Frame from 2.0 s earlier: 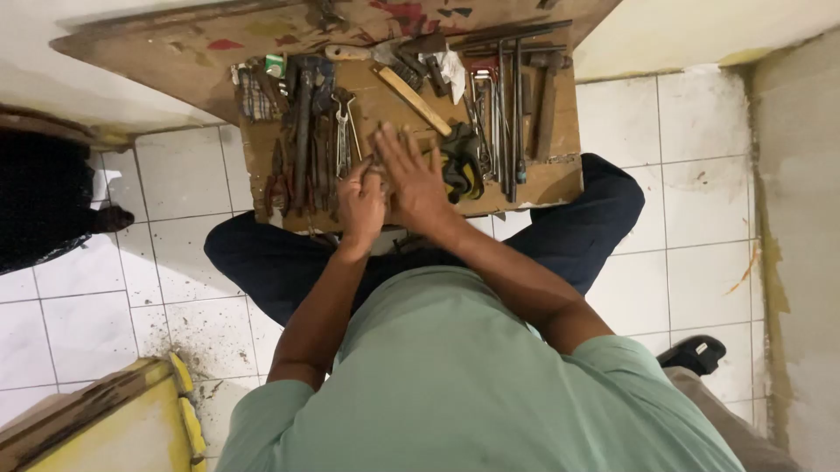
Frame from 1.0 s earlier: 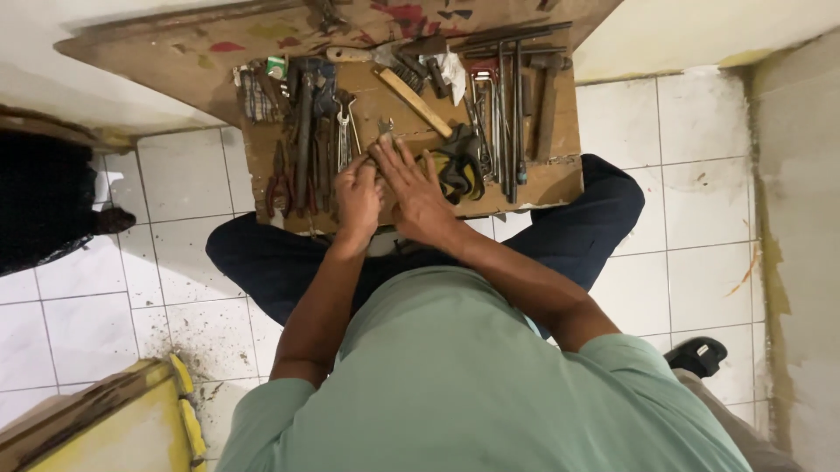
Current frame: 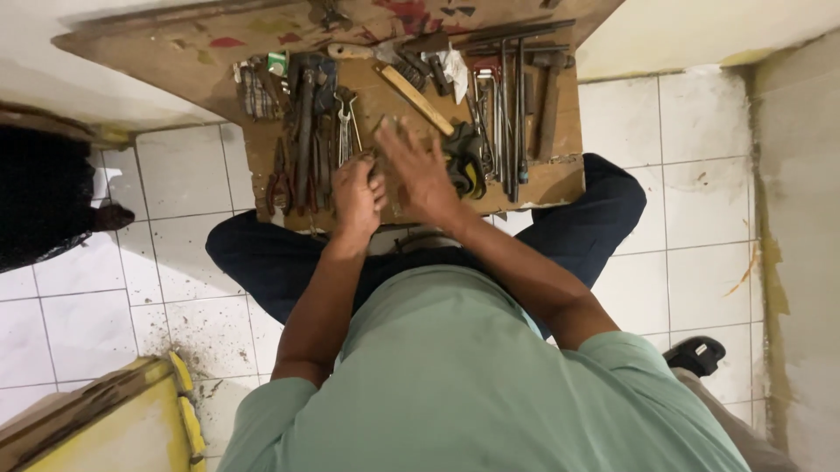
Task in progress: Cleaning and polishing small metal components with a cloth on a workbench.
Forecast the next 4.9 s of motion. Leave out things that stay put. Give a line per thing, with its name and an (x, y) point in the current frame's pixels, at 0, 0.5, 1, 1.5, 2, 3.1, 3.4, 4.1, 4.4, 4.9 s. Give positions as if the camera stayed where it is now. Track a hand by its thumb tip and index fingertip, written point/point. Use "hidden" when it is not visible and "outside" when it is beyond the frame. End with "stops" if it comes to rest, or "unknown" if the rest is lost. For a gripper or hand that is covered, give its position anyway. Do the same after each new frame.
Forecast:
small silver wrench: (373, 157) (371, 146) (374, 150) (374, 151) (377, 155) (375, 158) (375, 161) (373, 157) (378, 153) (393, 155)
left hand: (369, 157)/(375, 158) (367, 156)/(376, 151) (371, 161)/(382, 150) (373, 166)/(386, 155) (375, 164)/(384, 152) (377, 165)/(387, 172) (372, 169)/(385, 157) (370, 167)/(371, 147) (374, 167)/(383, 150) (386, 173)/(395, 156)
right hand: (406, 189)/(378, 131) (405, 175)/(372, 143) (395, 173)/(385, 123) (401, 180)/(372, 144) (407, 169)/(381, 130) (400, 172)/(372, 136) (393, 179)/(373, 138) (398, 178)/(379, 130) (407, 175)/(381, 128) (413, 162)/(392, 105)

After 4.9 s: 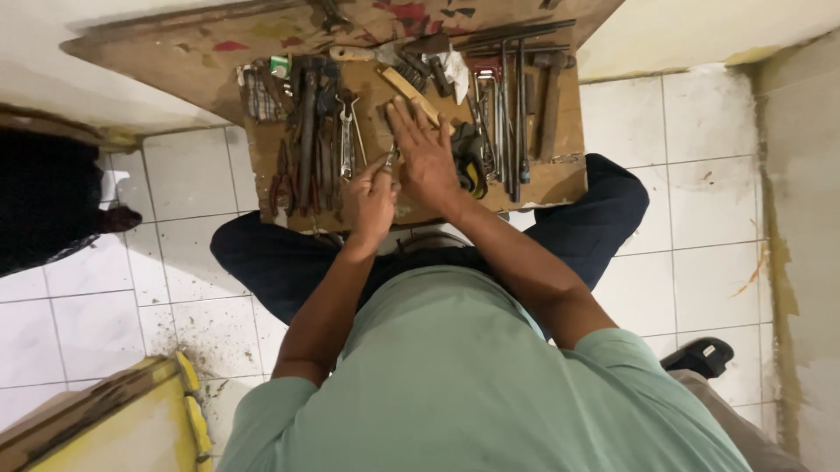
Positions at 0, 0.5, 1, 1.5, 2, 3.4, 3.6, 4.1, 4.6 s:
small brown abrasive cloth: (385, 126) (384, 124) (383, 122) (376, 141) hidden hidden (397, 137) (395, 141) (410, 140)
left hand: (385, 174)/(393, 157) (374, 167)/(380, 151) (386, 172)/(387, 158) (378, 169)/(386, 154) (387, 168)/(393, 156) (380, 166)/(388, 160) (386, 173)/(393, 168) (377, 164)/(374, 176) (398, 174)/(385, 160)
right hand: (411, 162)/(389, 106) (391, 170)/(380, 132) (396, 150)/(389, 109) (401, 187)/(379, 132) (397, 159)/(392, 103) (395, 171)/(377, 119) (407, 134)/(387, 125) (413, 144)/(416, 152) (400, 138)/(411, 153)

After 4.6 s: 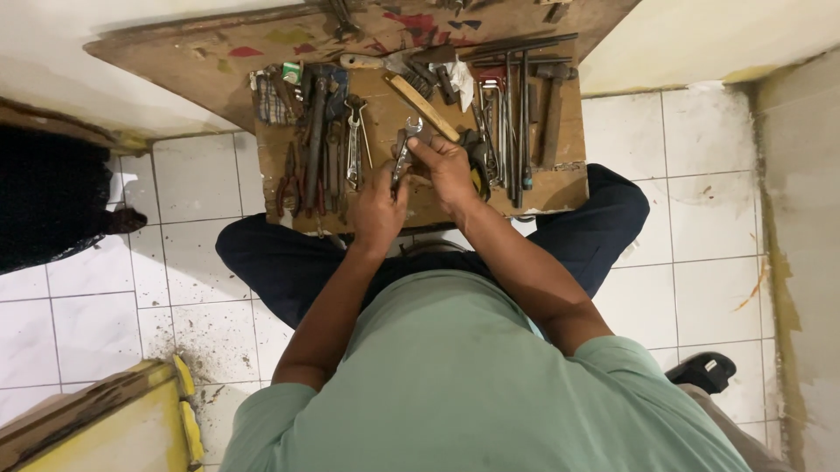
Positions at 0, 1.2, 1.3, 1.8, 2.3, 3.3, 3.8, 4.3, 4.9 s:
small silver wrench: (403, 153) (396, 162) (396, 163) (387, 170) (392, 159) (397, 155) (381, 166) (387, 155) (376, 163)
small brown abrasive cloth: (417, 142) (393, 138) (391, 136) hidden hidden (396, 122) (390, 126) (384, 130) hidden
left hand: (404, 175)/(392, 161) (392, 175)/(402, 173) (394, 174)/(400, 168) (384, 172)/(395, 165) (388, 171)/(394, 163) (393, 171)/(400, 164) (379, 171)/(390, 160) (383, 168)/(391, 160) (374, 169)/(384, 159)
right hand: (408, 139)/(418, 154) (404, 152)/(391, 119) (410, 154)/(389, 120) (396, 166)/(392, 131) (409, 162)/(390, 114) (413, 142)/(397, 107) (402, 199)/(375, 142) (407, 167)/(387, 113) (401, 188)/(375, 139)

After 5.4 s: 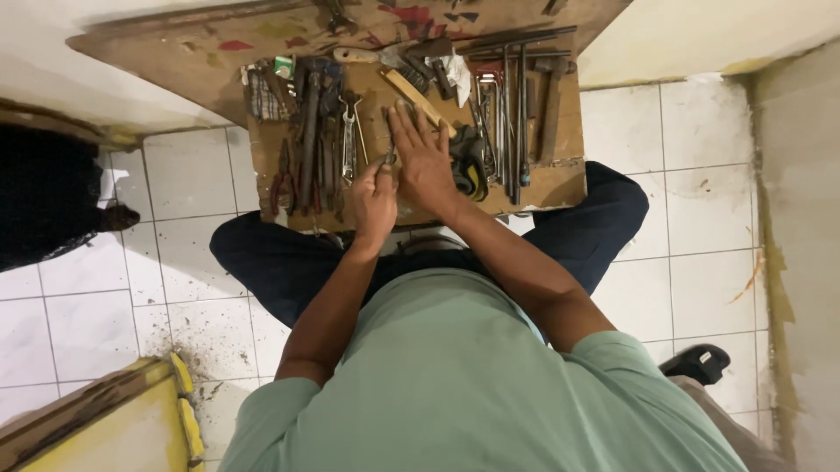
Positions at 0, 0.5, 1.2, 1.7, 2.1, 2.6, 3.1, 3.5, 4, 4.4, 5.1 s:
small silver wrench: (391, 156) (388, 153) (381, 159) (395, 157) (391, 156) (378, 163) (392, 158) (399, 144) (392, 132) (386, 142) (388, 150)
small brown abrasive cloth: hidden hidden hidden hidden hidden hidden hidden (436, 91) (404, 132) (392, 123) hidden
left hand: (387, 169)/(401, 167) (385, 166)/(390, 154) (379, 169)/(384, 159) (392, 167)/(400, 159) (386, 165)/(394, 157) (380, 170)/(391, 167) (389, 166)/(395, 160) (391, 162)/(394, 149) (387, 148)/(384, 131) (378, 145)/(376, 130) (383, 157)/(384, 150)
right hand: (397, 156)/(390, 108) (394, 163)/(390, 123) (406, 179)/(385, 134) (414, 156)/(392, 103) (409, 154)/(388, 112) (396, 179)/(378, 143) (406, 163)/(386, 110) (447, 111)/(431, 93) (411, 159)/(404, 127) (406, 160)/(390, 119) (409, 150)/(389, 123)

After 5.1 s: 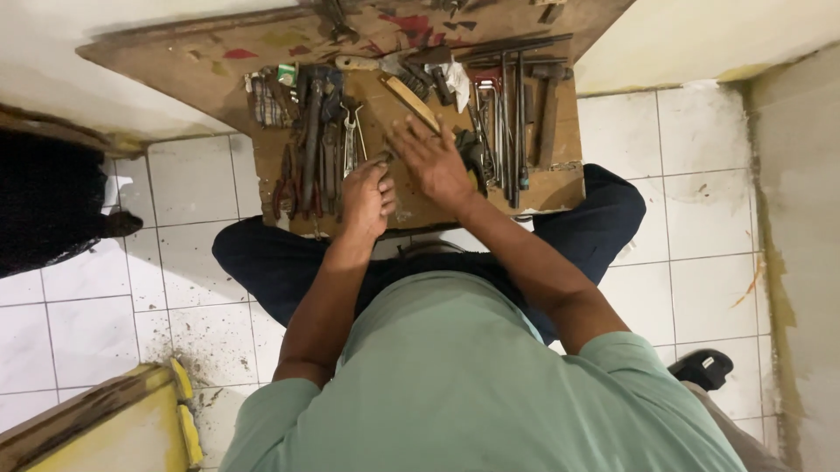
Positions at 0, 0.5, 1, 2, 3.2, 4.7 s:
small silver wrench: (387, 157) (390, 159) (367, 155) (396, 182) (384, 173) (377, 175)
left hand: (382, 164)/(383, 158) (387, 165)/(390, 144) (356, 135)/(370, 151) (396, 174)/(401, 169) (362, 158)/(388, 180) (354, 157)/(377, 179)
right hand: (407, 157)/(387, 131) (403, 159)/(389, 122) (406, 169)/(409, 168) (410, 154)/(395, 139) (406, 172)/(386, 142) (407, 178)/(379, 153)

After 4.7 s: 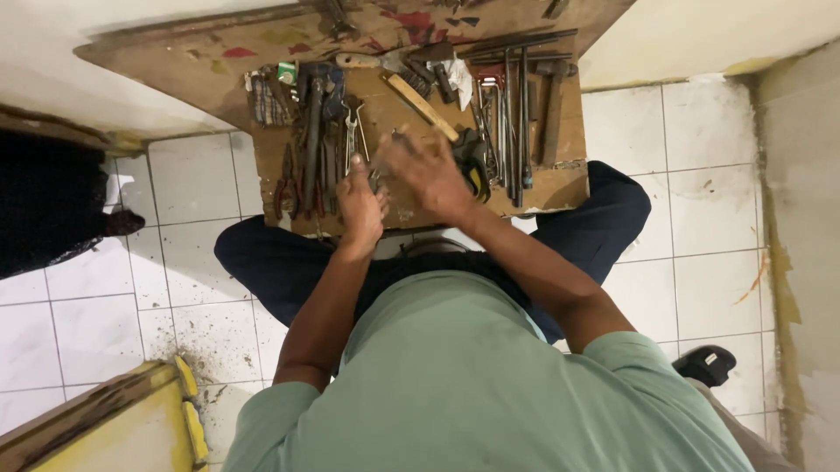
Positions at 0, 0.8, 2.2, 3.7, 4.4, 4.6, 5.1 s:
small silver wrench: (377, 173) (390, 158) (379, 147) (346, 151) (376, 147) (377, 155) (376, 158)
small brown abrasive cloth: (391, 149) hidden hidden (380, 163) (408, 140) (382, 151) (391, 130)
left hand: (353, 154)/(377, 176) (371, 161)/(384, 174) (361, 155)/(380, 166) (325, 153)/(342, 172) (359, 148)/(373, 162) (356, 147)/(375, 166) (354, 152)/(372, 171)
right hand: (407, 175)/(378, 150) (408, 153)/(391, 112) (406, 174)/(386, 128) (380, 168)/(386, 160) (407, 145)/(410, 139) (399, 181)/(373, 154) (407, 171)/(381, 130)

